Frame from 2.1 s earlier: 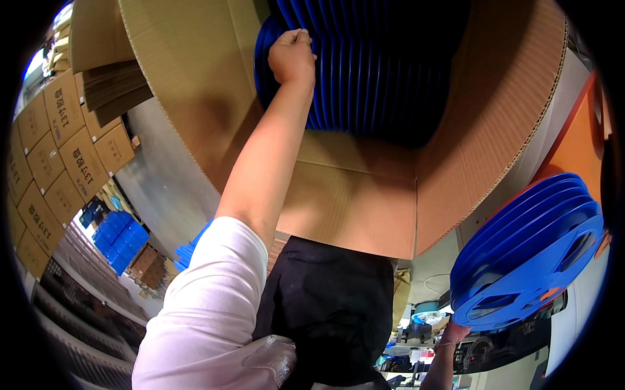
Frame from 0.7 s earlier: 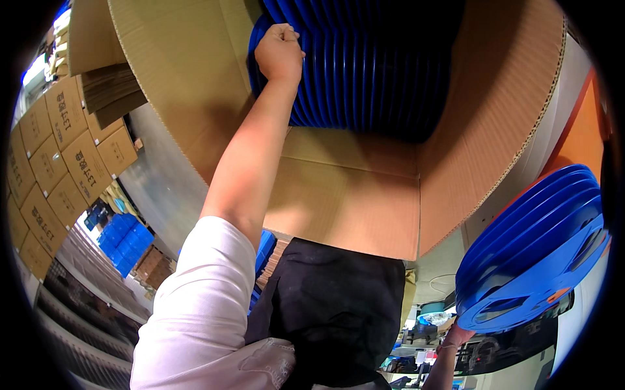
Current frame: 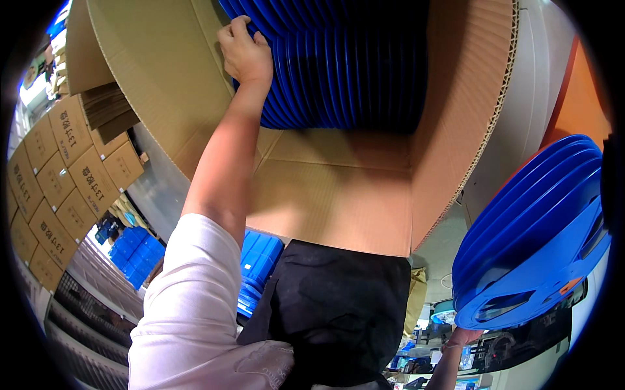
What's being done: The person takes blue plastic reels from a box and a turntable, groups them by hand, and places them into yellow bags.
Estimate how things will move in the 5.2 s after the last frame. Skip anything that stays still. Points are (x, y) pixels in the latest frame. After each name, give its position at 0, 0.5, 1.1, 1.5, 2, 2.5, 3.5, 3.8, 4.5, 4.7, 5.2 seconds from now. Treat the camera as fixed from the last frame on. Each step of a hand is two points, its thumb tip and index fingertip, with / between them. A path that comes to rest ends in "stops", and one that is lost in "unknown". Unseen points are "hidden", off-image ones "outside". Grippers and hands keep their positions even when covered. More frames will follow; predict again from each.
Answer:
blue plastic reel: (246, 70) (245, 76) (196, 42) (33, 210) hidden hidden hidden hidden hidden hidden hidden
left hand: (258, 33)/(249, 24) (271, 29)/(262, 29) (173, 53)/(173, 63) (53, 218)/(54, 208) unknown
right hand: (470, 312)/(482, 315) (471, 308)/(487, 313) (466, 341)/(488, 336) (202, 363)/(195, 310) outside unknown

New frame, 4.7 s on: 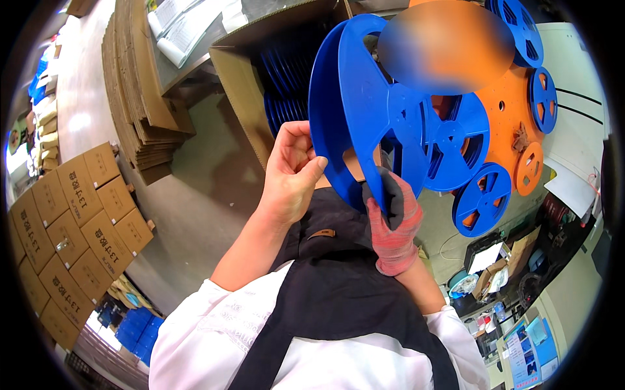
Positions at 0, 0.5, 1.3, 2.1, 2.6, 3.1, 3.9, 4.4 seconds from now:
blue plastic reel: (376, 115) (337, 124) (363, 122) (416, 238) (376, 349) (362, 344) hidden hidden
yellow woven bag: hidden hidden hidden (372, 280) (372, 280) (372, 280) (371, 290) (373, 267)
left hand: (329, 158)/(316, 128) (268, 135)/(261, 111) (298, 154)/(298, 133) (381, 265)/(395, 241) (371, 329)/(381, 325) (358, 316)/(364, 317) (354, 310)/(356, 309) (314, 238)/(320, 232)
right hand: (367, 198)/(382, 173) (431, 168)/(405, 154) (403, 179)/(400, 165) (387, 277)/(404, 260) (359, 360)/(366, 359) (351, 355)/(354, 354) (350, 308)/(356, 312) (371, 269)/(383, 260)

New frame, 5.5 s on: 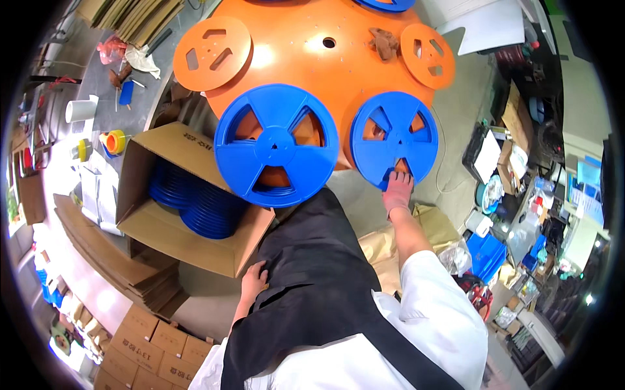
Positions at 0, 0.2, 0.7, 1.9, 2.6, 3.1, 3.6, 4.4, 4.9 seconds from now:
blue plastic reel: (394, 139) (395, 138) (392, 135) (270, 139) (191, 213) (176, 230) (174, 246) (169, 244) (213, 232)
blue plastic reel: hidden hidden (383, 142) (269, 148) (225, 200) stops
left hand: (265, 272)/(262, 263) (274, 260)/(271, 250) (249, 256)/(247, 247) (231, 258)/(229, 249) (142, 228)/(155, 211) (135, 247)/(148, 231) (145, 243)/(152, 230) (174, 236)/(173, 227) (217, 235)/(227, 226)
right hand: (382, 195)/(394, 173) (389, 189)/(395, 171) (375, 178)/(384, 156) (299, 202)/(292, 185) (280, 264)/(256, 258) (287, 264)/(256, 258) (266, 289)/(237, 279) (222, 335)/(205, 283) (216, 304)/(208, 252)

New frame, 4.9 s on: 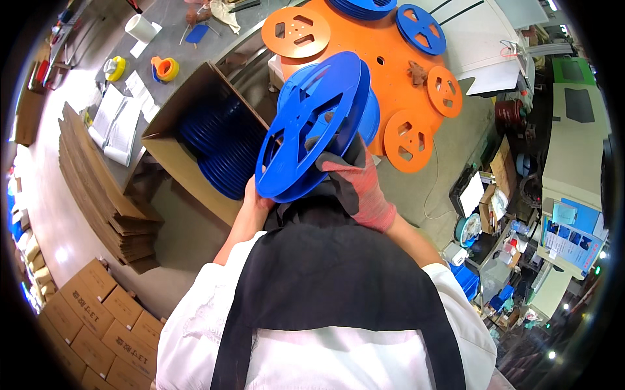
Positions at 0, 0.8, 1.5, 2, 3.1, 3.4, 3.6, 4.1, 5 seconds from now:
blue plastic reel: (312, 127) (292, 102) (276, 111) (270, 90) (318, 122) (320, 121) (318, 122) (302, 130) (273, 146)
left hand: (267, 163)/(278, 159) (291, 138)/(272, 96) (232, 143)/(234, 109) (229, 148)/(227, 112) (233, 140)/(255, 125) (215, 134)/(242, 131) (214, 136)/(235, 133) (197, 142)/(213, 145) (172, 170)/(192, 171)
right hand: (316, 168)/(331, 121) (304, 196)/(299, 171) (326, 184)/(316, 170) (380, 146)/(371, 128) (358, 148)/(370, 129) (373, 143)/(396, 124) (379, 137)/(404, 118) (381, 123)/(406, 95) (345, 121)/(369, 87)

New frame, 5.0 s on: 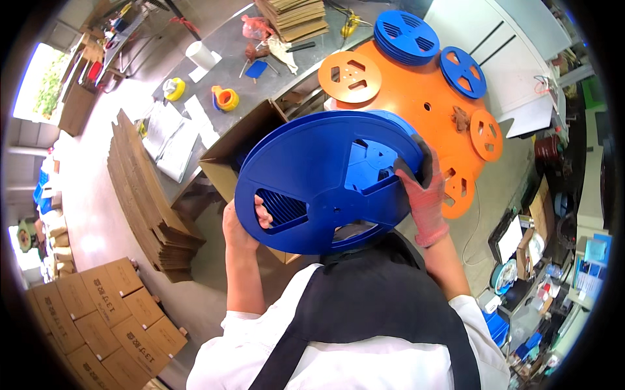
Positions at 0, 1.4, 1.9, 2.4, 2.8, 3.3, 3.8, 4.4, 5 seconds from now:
blue plastic reel: (332, 187) (304, 167) (323, 163) (310, 170) (279, 214) (285, 238) (280, 241) (278, 232) (280, 239)
left hand: (236, 196)/(255, 199) (239, 193)/(247, 188) (255, 191)/(265, 185) (241, 201)/(257, 187) (257, 222)/(276, 209) (272, 238)/(275, 232) (269, 237)/(275, 234) (266, 230)/(270, 224) (272, 232)/(274, 229)
right hand: (395, 169)/(417, 138) (390, 186)/(377, 171) (394, 179)/(388, 167) (379, 177)/(367, 174) (328, 213)/(321, 209) (280, 180)/(274, 166) (267, 174)/(258, 166) (255, 163)/(255, 154) (253, 166)/(253, 156)

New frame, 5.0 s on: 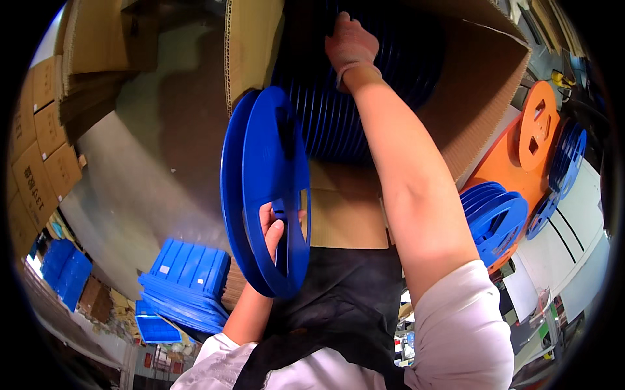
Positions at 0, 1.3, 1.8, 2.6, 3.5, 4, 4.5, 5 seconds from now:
blue plastic reel: (268, 193) (272, 100) (282, 75) (278, 107) stops
left hand: (280, 223)/(279, 196) (285, 115)/(280, 88) (302, 81)/(296, 62) (325, 179)/(317, 157) (352, 105)/(354, 75) (359, 129)/(367, 102) (349, 63)/(342, 36) (333, 196)/(332, 170)
right hand: (325, 36)/(342, 22) (390, 143)/(408, 123) (356, 218)/(367, 195) (373, 270)/(391, 251) (392, 211)/(405, 199) (392, 209)/(402, 198) (389, 211)/(402, 200) (391, 206)/(403, 195)

